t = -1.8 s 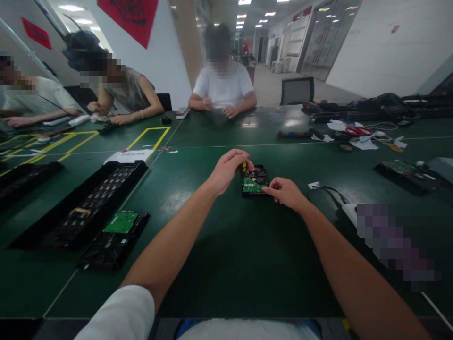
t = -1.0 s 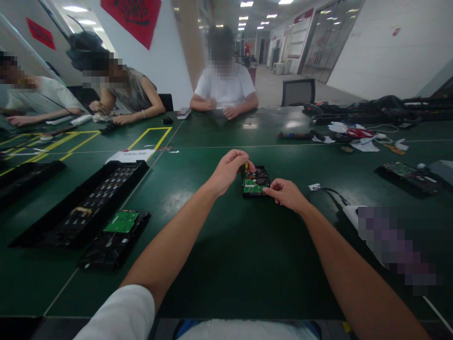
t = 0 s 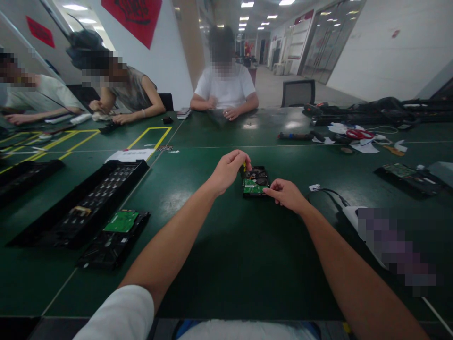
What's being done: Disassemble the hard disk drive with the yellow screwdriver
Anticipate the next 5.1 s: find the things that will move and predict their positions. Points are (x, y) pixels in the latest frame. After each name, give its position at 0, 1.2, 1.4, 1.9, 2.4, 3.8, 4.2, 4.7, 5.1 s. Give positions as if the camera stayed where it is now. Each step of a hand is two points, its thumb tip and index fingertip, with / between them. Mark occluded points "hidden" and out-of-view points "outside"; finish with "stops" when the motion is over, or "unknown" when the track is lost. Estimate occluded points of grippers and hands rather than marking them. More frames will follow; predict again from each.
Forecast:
left hand: (247, 154)/(250, 162) (253, 154)/(252, 160) (248, 151)/(251, 162) (249, 155)/(247, 159) (252, 156)/(255, 162) (254, 158)/(252, 162) (256, 159)/(256, 164) (251, 157)/(251, 160) (252, 157)/(254, 162)

